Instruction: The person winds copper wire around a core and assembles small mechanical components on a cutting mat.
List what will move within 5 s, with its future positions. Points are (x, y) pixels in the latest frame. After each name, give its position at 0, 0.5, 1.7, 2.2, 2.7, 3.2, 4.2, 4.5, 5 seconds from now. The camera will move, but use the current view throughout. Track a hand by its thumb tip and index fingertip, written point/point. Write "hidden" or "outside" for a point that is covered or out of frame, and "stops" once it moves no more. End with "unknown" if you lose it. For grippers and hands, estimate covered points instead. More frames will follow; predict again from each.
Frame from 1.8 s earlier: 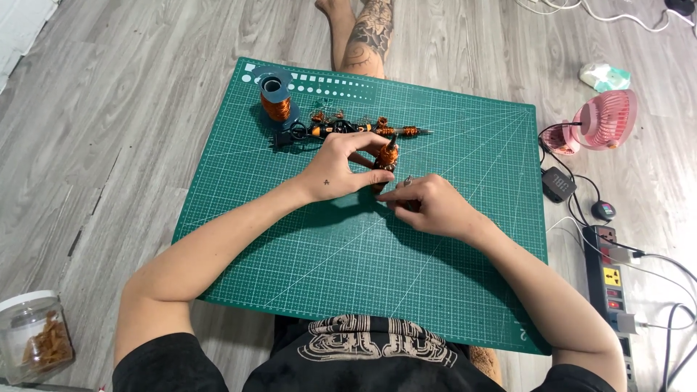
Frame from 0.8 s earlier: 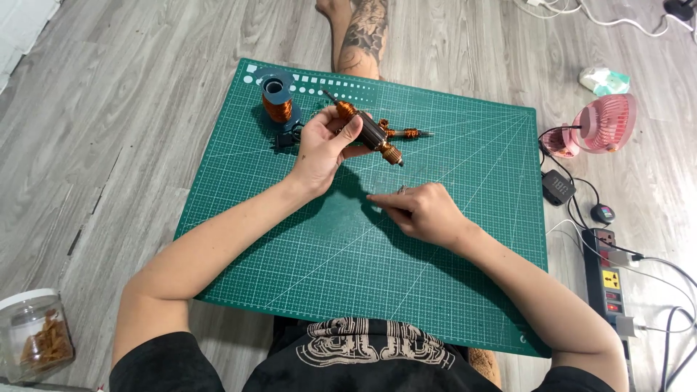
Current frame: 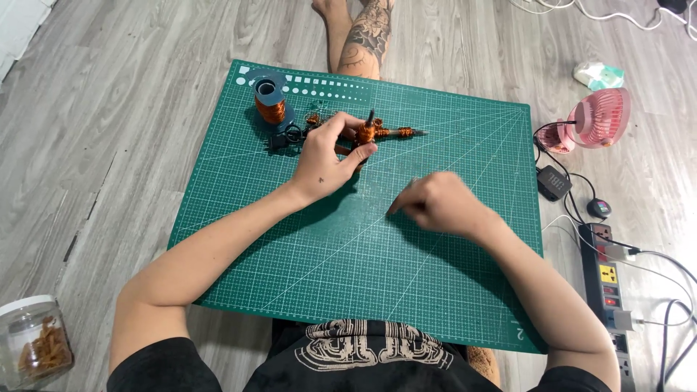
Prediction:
copper-wound motor armature: (365, 142) (346, 118) (337, 130) (360, 147) (354, 137) (356, 139) (372, 160) (369, 160) (371, 155)
left hand: (373, 143)/(364, 127) (334, 94)/(342, 99) (342, 123)/(345, 124) (369, 145)/(369, 137) (362, 136)/(360, 132) (364, 138)/(363, 132) (383, 163)/(382, 153) (380, 154)/(385, 148) (380, 149)/(385, 147)
right hand: (407, 202)/(393, 208) (385, 210)/(372, 214) (517, 166)/(534, 148) (535, 187)/(537, 167) (535, 276)/(551, 212) (545, 291)/(536, 249) (564, 217)/(569, 200) (412, 184)/(428, 132) (402, 159)/(395, 158)

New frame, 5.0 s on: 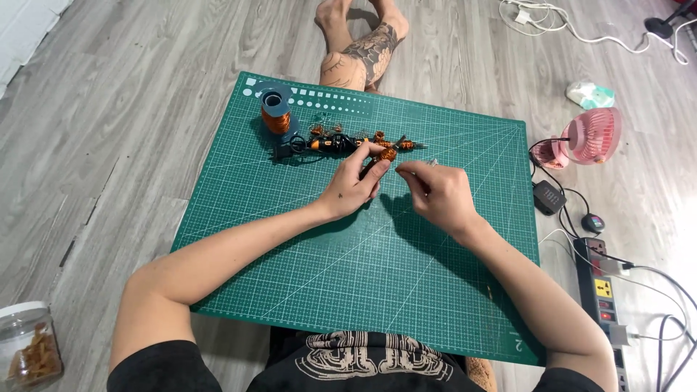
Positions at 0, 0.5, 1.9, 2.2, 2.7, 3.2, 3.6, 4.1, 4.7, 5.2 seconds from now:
copper-wound motor armature: (376, 164) (383, 189) (386, 194) (390, 198) (381, 180) (388, 201) (388, 200) (374, 176) (383, 188) (388, 194)
left hand: (384, 159)/(389, 157) (401, 201)/(403, 180) (394, 203)/(397, 184) (398, 207)/(404, 185) (394, 187)/(392, 168) (399, 211)/(403, 193) (391, 211)/(400, 191) (391, 183)/(387, 165) (387, 197)/(394, 180) (395, 200)/(404, 180)
right hand: (406, 170)/(400, 169) (417, 166)/(417, 172) (411, 176)/(408, 179) (416, 172)/(418, 170) (412, 190)/(412, 189) (423, 167)/(423, 168) (421, 175)/(415, 173) (412, 186)/(401, 188) (419, 208)/(400, 210) (425, 169)/(405, 163)

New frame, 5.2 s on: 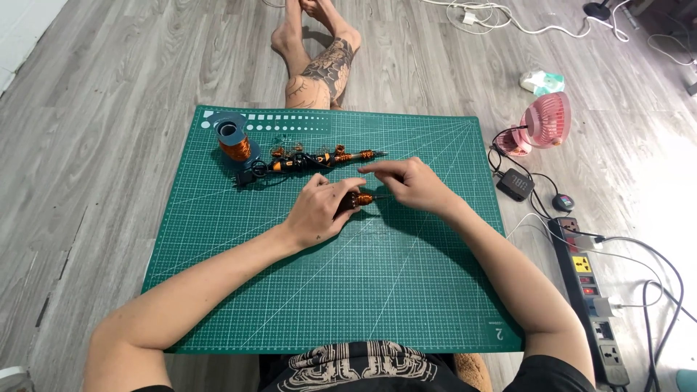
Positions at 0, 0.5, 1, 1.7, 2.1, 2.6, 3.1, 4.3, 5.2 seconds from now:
copper-wound motor armature: (350, 201) (329, 180) (346, 192) (356, 210) (345, 201) (337, 183) (338, 186) (344, 197) (322, 171)
left hand: (357, 206)/(362, 185) (345, 180)/(338, 165) (350, 200)/(355, 182) (363, 214)/(372, 197) (359, 208)/(358, 190) (348, 187)/(344, 168) (347, 189)/(342, 168) (359, 203)/(355, 186) (337, 167)/(328, 162)
right hand: (381, 172)/(361, 169) (378, 173)/(358, 171) (366, 195)/(350, 199) (384, 168)/(360, 163) (385, 168)/(365, 165) (364, 188)/(355, 195) (367, 199)/(352, 193) (373, 172)/(357, 177) (368, 193)/(341, 190)

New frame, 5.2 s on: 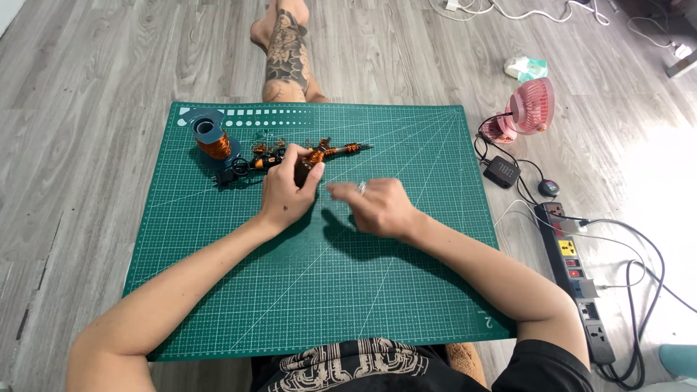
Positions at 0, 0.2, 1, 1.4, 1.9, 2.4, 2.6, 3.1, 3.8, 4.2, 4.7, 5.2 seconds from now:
copper-wound motor armature: (305, 168) (316, 175) (334, 204) (333, 204) (334, 211) (307, 177) (316, 177) (328, 185) (329, 188) (329, 199) (334, 208) (315, 185)
left hand: (320, 163)/(311, 158) (331, 172)/(323, 164) (347, 210)/(338, 195) (345, 212)/(342, 191) (345, 220)/(343, 203) (324, 172)/(315, 166) (328, 174)/(320, 167) (336, 187)/(331, 179) (338, 193)/(330, 186) (340, 206)/(331, 192) (342, 213)/(343, 194) (332, 184)/(328, 170)
right hand: (352, 189)/(324, 187) (355, 193)/(327, 199) (362, 161)/(349, 169) (356, 164)/(343, 173) (354, 166)/(347, 176) (356, 183)/(339, 191) (353, 190)/(337, 196) (351, 182)/(331, 185) (351, 183)/(331, 188) (352, 186)/(338, 197) (355, 179)/(347, 193) (344, 182)/(343, 181)

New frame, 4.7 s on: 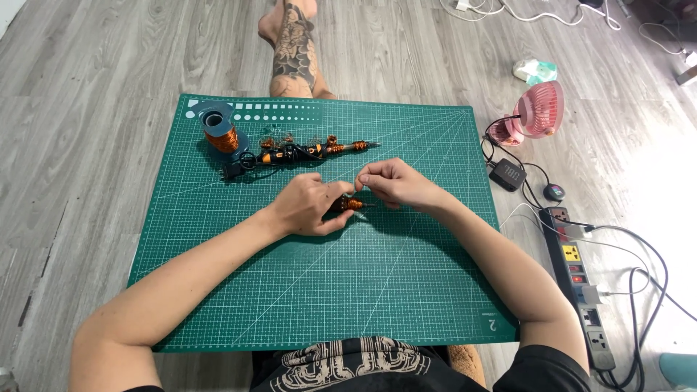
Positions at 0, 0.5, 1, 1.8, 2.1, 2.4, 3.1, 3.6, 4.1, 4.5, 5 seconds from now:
copper-wound motor armature: (342, 205) (324, 181) (335, 184) (337, 200) (336, 188) (328, 177) (335, 181) stops
left hand: (350, 210)/(351, 191) (341, 181)/(337, 167) (346, 186)/(347, 171) (347, 209)/(346, 193) (349, 196)/(344, 177) (344, 183)/(338, 159) (343, 192)/(347, 166) (347, 187)/(348, 155) (347, 188)/(351, 157) (347, 187)/(347, 152) (348, 195)/(345, 155)
right hand: (363, 177)/(356, 191) (353, 179)/(352, 178) (350, 174)/(348, 180) (354, 188)/(349, 179) (355, 175)/(352, 172) (351, 183)/(349, 171) (351, 178)/(348, 159) (358, 178)/(356, 166) (357, 175)/(356, 161) (355, 177)/(354, 160) (352, 181)/(350, 165)

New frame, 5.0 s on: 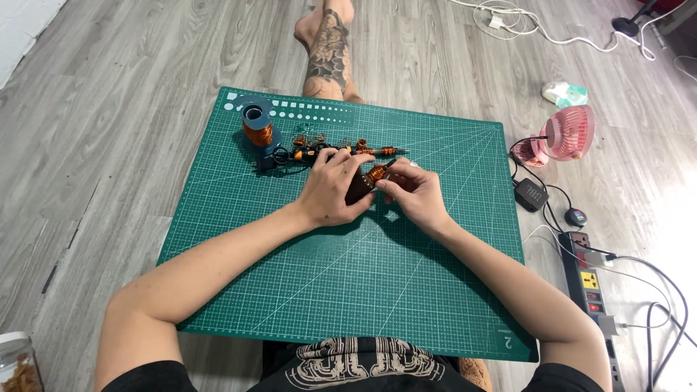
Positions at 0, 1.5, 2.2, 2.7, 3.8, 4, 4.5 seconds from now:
left hand: (375, 196)/(376, 157) (362, 188)/(382, 156) (381, 194)/(379, 162) (370, 194)/(384, 159) (371, 189)/(377, 160) stops

